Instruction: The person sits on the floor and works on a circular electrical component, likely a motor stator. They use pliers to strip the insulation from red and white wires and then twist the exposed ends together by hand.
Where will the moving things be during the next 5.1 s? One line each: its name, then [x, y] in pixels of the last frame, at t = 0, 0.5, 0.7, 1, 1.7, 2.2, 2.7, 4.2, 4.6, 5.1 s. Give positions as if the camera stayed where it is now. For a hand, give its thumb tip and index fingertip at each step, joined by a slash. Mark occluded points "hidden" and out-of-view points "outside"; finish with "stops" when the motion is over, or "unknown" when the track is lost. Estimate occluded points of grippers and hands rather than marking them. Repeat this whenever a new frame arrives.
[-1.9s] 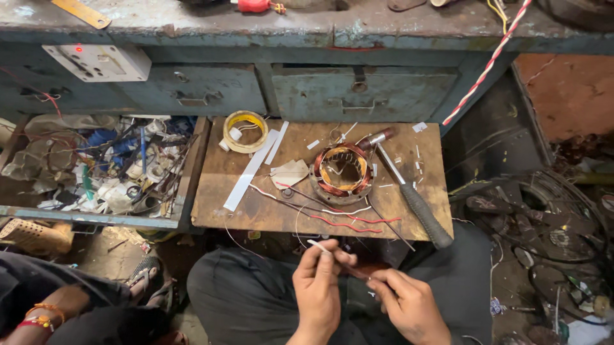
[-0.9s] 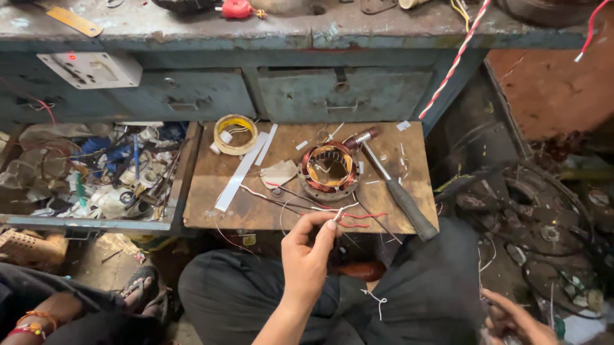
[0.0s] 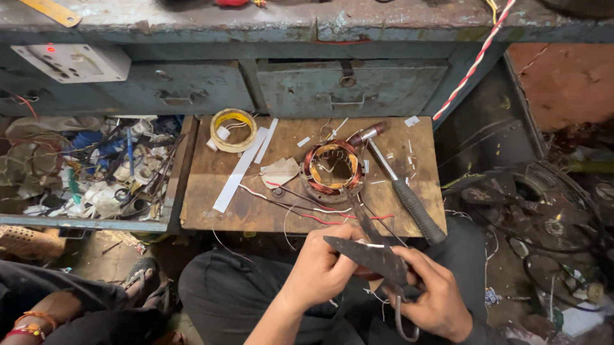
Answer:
large metal scissors: [386, 268] [398, 279] [401, 286] [402, 284] [427, 273] [459, 213] [428, 177] [420, 161] stops
white wire: [365, 245] [376, 247] [379, 248] [384, 257] [379, 284] [339, 277] [298, 296] [285, 314] [343, 242] [279, 209]
left hand: [357, 245]/[359, 250] [385, 265]/[372, 254] [375, 259]/[363, 261] [386, 270]/[359, 269] [385, 296]/[356, 294] [325, 244]/[339, 244] [283, 259]/[292, 256] [276, 314]/[287, 317] [338, 246]/[343, 241] [357, 168]/[356, 164]
right hand: [390, 292]/[396, 249] [398, 313]/[388, 269] [400, 323]/[389, 276] [410, 343]/[392, 296] [428, 322]/[401, 298] [442, 249]/[445, 221] [435, 205]/[459, 173] [350, 211]/[344, 194] [411, 264]/[411, 247] [368, 217]/[361, 200]

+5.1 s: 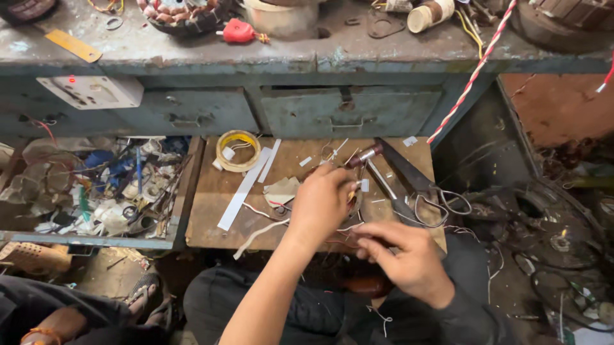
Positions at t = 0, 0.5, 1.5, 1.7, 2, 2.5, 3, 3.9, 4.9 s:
white wire: [278, 224] [290, 202] [292, 230] [367, 187] [374, 200] [296, 232] stops
left hand: [353, 183]/[353, 179] [366, 192]/[368, 186] [366, 191]/[367, 187] [363, 191]/[365, 188] [367, 204]/[368, 198] [371, 207]/[370, 199] [368, 208]/[367, 201] [367, 213]/[366, 204] [365, 218]/[365, 208]
right hand: [365, 231]/[358, 215] [389, 199]/[391, 195] [398, 196]/[394, 187] [394, 193]/[392, 188] [390, 184]/[389, 181] [390, 187]/[391, 184] [387, 202]/[385, 187] [383, 200]/[387, 195] [376, 224]/[378, 218]

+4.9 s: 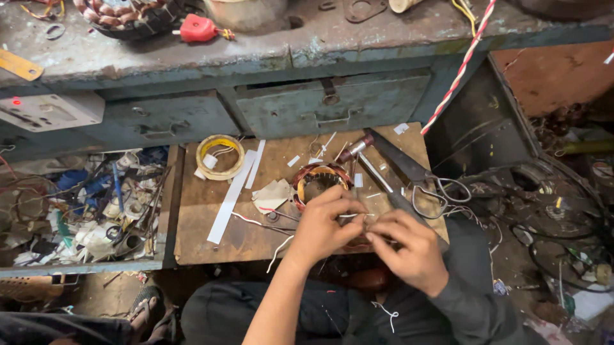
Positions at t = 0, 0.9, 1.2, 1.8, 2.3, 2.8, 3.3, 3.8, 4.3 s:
right hand: [372, 225]/[374, 219] [380, 215]/[384, 209] [378, 214]/[381, 211] [377, 224]/[379, 219] [375, 229]/[376, 222] [375, 227]/[379, 221] [377, 217]/[379, 210] [381, 219]/[383, 213] [376, 222]/[378, 215]

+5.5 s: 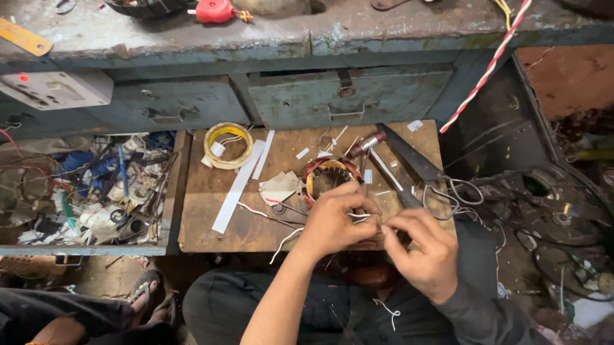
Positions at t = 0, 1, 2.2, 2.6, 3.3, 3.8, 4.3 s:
white wire: [293, 234] [290, 235] [360, 209] stops
right hand: [389, 220]/[393, 213] [391, 212]/[394, 207] [390, 204]/[387, 206] [387, 201]/[378, 210] [380, 199]/[387, 200] [386, 195]/[389, 199] [438, 182]/[444, 181]

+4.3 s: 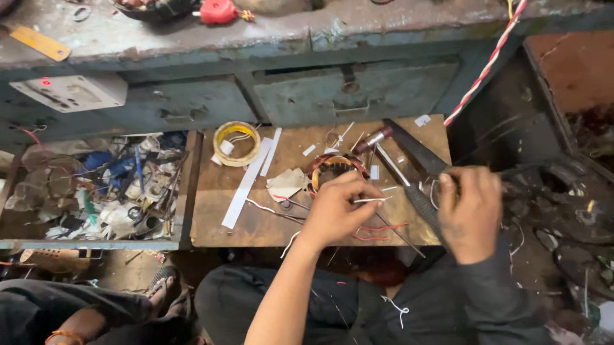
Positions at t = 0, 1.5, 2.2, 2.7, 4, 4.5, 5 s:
large metal scissors: [432, 165] [404, 255] [434, 173] [427, 173] stops
white wire: [365, 200] [372, 200] [350, 307] [410, 312] [410, 277] [423, 246] [424, 181]
left hand: [374, 205]/[375, 195] [374, 203]/[376, 194] [352, 226]/[347, 189] [367, 223]/[339, 189] [387, 225]/[399, 227] [372, 232]/[383, 219] outside/[385, 339]
right hand: [442, 176]/[448, 174] [392, 285]/[389, 263] [440, 201]/[452, 173] [409, 277]/[409, 260] [399, 281]/[395, 250] [424, 260]/[420, 240] [427, 180]/[429, 161]

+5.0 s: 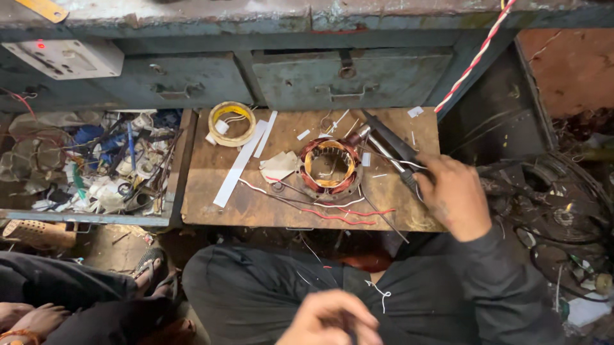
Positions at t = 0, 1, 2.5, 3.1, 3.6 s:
white wire: [411, 165] [433, 184] stops
red wire with dark sleeve: [349, 211] [349, 211] [355, 209] [391, 202] [406, 178]
left hand: [344, 338]/[367, 320] [378, 344]/[370, 334] [353, 254]/[347, 236] [355, 250]/[348, 225] [253, 235]/[243, 226]
right hand: [417, 172]/[419, 153] [370, 240]/[355, 247] [397, 216]/[397, 208] [448, 218]/[447, 210] [439, 161]/[465, 124]

